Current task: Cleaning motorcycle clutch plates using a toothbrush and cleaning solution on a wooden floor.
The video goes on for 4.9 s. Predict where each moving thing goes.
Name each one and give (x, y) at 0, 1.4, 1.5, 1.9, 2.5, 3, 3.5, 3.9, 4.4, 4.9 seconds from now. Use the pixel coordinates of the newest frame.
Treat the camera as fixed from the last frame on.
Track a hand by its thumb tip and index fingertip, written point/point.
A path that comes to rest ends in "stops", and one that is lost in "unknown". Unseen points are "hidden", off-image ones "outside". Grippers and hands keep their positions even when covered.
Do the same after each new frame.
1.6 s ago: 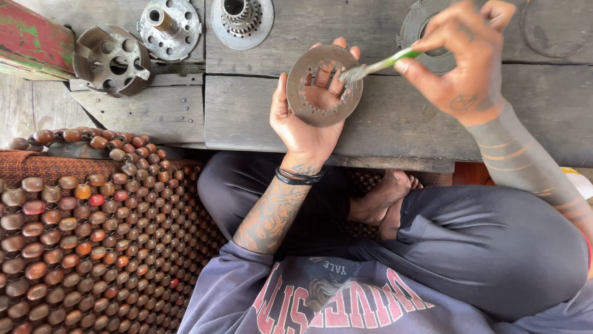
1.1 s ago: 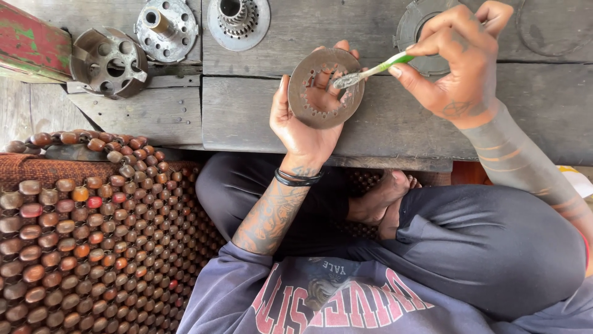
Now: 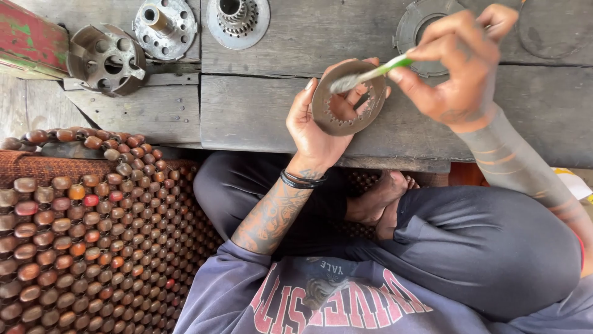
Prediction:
green and white toothbrush: (394, 63) (384, 85) (397, 64) (393, 71) (387, 74) (386, 76) (376, 98) (384, 78) (371, 94) (389, 70)
steel clutch plate with inner teeth: (348, 97) (359, 106) (360, 107) (357, 105) (356, 105) (357, 105) (351, 100) (312, 85) (310, 87) (307, 85)
left hand: (312, 83)/(352, 61) (327, 86)/(368, 60) (325, 83)/(367, 61) (332, 91)/(366, 59) (328, 90)/(365, 61) (331, 90)/(368, 61) (325, 85)/(359, 57) (276, 77)/(296, 41) (269, 81)/(293, 42) (264, 79)/(286, 40)
right hand: (389, 70)/(413, 64) (376, 88)/(399, 81) (389, 68)/(418, 61) (383, 74)/(412, 69) (381, 77)/(404, 71) (381, 81)/(404, 73) (371, 102)/(387, 95) (381, 82)/(401, 76) (364, 98)/(386, 91) (383, 76)/(407, 70)

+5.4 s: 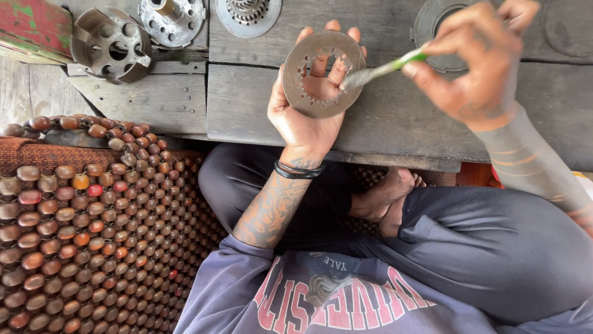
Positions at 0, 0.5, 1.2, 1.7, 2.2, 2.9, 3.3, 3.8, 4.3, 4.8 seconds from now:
green and white toothbrush: (410, 58) (419, 48) (410, 55) (411, 61) (407, 67) (397, 89) (406, 71) (478, 6) outside outside
steel clutch plate with inner teeth: (323, 74) (332, 77) (360, 89) (367, 93) (369, 94) (364, 89) (329, 74) (354, 85) (378, 92) (327, 61)
left hand: (286, 67)/(307, 30) (296, 73)/(317, 32) (329, 74)/(362, 45) (338, 79)/(378, 50) (342, 79)/(380, 51) (332, 75)/(372, 46) (288, 64)/(317, 28) (327, 76)/(369, 32) (399, 120)/(390, 74) (361, 80)/(329, 28)
right hand: (401, 65)/(426, 60) (411, 52)/(436, 52) (405, 58)/(430, 57) (401, 65)/(430, 59) (398, 70)/(423, 65) (393, 92)/(408, 84) (402, 75)/(421, 71) (488, 15)/outside (476, 7)/outside (480, 0)/outside

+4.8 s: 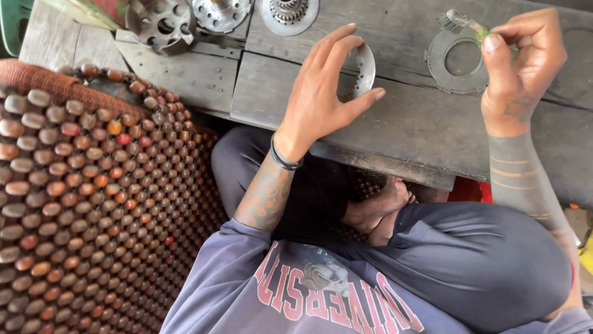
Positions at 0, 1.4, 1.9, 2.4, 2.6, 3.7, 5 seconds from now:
green and white toothbrush: (482, 32) hidden hidden hidden (506, 20) (525, 22) (592, 5)
steel clutch plate with inner teeth: (352, 71) (388, 93) (388, 93) (388, 93) (371, 85) (320, 80) (301, 82)
grey friction ring with outer tabs: (461, 58) (461, 58) (461, 58) (461, 58) (461, 58) (461, 58) (493, 39)
left hand: (380, 93)/(361, 42) (357, 220)/(326, 252) (363, 221)/(344, 248) (369, 117)/(382, 60) (360, 115)/(375, 70) (322, 103)/(325, 36) (477, 70)/(505, 1)
right hand: (490, 40)/(504, 36) (490, 52)/(495, 54) (518, 41)/(523, 41) (532, 19)/(538, 17) (516, 24)/(518, 14) (529, 28)/(534, 26) outside

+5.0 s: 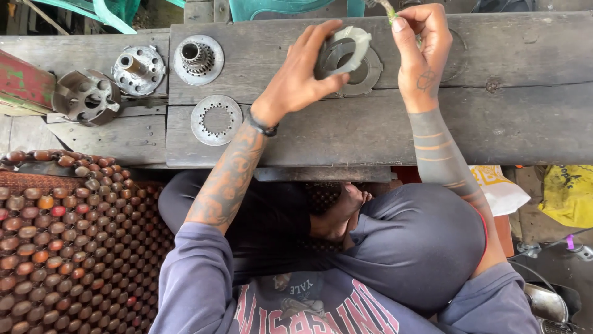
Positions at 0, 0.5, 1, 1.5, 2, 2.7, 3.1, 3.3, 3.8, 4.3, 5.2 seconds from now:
green and white toothbrush: (392, 15) (364, 46) (349, 73) (343, 82) (340, 89) (351, 77) (331, 101) (345, 82) (333, 98) (327, 106) (324, 110)
grey friction ring with outer tabs: (342, 54) (309, 120) (286, 115) (286, 119) (289, 117) (296, 119) (300, 121) (301, 121) (304, 119) (305, 118) (300, 113)
left hand: (343, 80)/(339, 25) (278, 149)/(320, 73) (255, 120)/(301, 99) (254, 114)/(318, 104) (263, 113)/(319, 108) (267, 114)/(324, 106) (273, 115)/(327, 110) (274, 116)/(328, 111) (277, 114)/(331, 113) (280, 111)/(331, 111) (277, 107)/(323, 98)
right hand: (397, 24)/(398, 21) (367, 53)/(368, 41) (348, 81)/(354, 66) (344, 86)/(352, 73) (344, 87)/(350, 74) (348, 84)/(353, 73) (335, 101)/(340, 85) (343, 89)/(348, 76) (336, 97)/(341, 81) (327, 105)/(334, 91) (322, 107)/(328, 97)

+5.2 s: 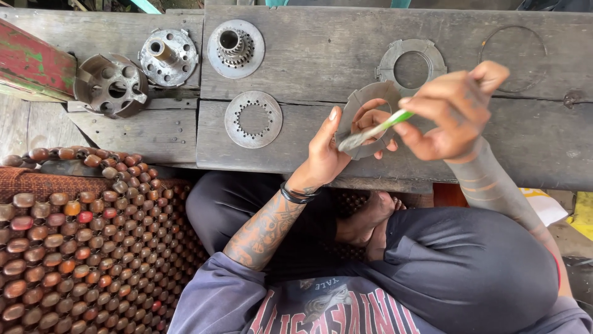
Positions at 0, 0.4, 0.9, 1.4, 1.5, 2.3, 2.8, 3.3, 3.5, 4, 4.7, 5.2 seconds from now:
green and white toothbrush: (397, 118) (395, 112) (394, 115) (393, 119) (409, 106) (460, 66) (463, 73) (484, 81) (427, 127) (438, 111) (461, 106) (457, 124)
grey friction ring with outer tabs: (370, 121) (359, 112) (355, 110) (347, 108) (345, 109) (350, 147) (346, 141) (346, 126) (345, 120) (345, 127) (350, 131) (358, 141)
left hand: (336, 109)/(386, 101) (320, 104)/(373, 94) (313, 101)/(370, 91) (303, 106)/(361, 88) (301, 109)/(359, 88) (292, 148)/(352, 119) (292, 143)/(357, 109) (302, 159)/(351, 57) (301, 153)/(342, 53) (306, 158)/(340, 61) (306, 155)/(357, 73) (308, 158)/(370, 83)
right hand: (397, 115)/(403, 103) (389, 117)/(396, 105) (390, 117)/(394, 104) (394, 117)/(399, 106) (408, 110)/(412, 97) (462, 73)/(458, 59) (461, 83)/(454, 62) (480, 104)/(466, 79) (425, 137)/(423, 118) (419, 130)/(425, 116) (440, 121)/(450, 105) (442, 132)/(458, 108)

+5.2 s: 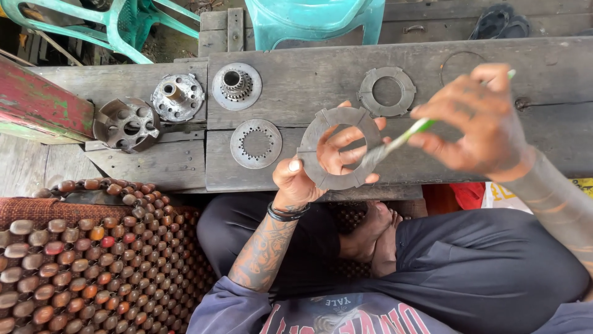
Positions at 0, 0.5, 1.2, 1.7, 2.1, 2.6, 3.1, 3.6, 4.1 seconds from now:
green and white toothbrush: (419, 126) (422, 138) (421, 140) (435, 121) (433, 118) (438, 116) (440, 109) (435, 94) (406, 103)
grey friction ring with outer tabs: (341, 148) (344, 152) (348, 154) (348, 152) (350, 153) (353, 157) (359, 157) (365, 152) (367, 154)
left hand: (299, 163)/(346, 102) (303, 164)/(357, 105) (305, 162)/(364, 109) (307, 159)/(364, 109) (306, 159)/(366, 116) (310, 160)/(372, 117) (318, 156)/(383, 126) (324, 152)/(373, 125) (330, 146)/(381, 128)
right hand: (408, 134)/(417, 114) (409, 144)/(420, 124) (411, 142)/(421, 121) (419, 129)/(431, 110) (420, 119)/(434, 102) (422, 118)/(437, 100) (424, 114)/(438, 99) (411, 107)/(426, 93) (389, 111)/(402, 98)

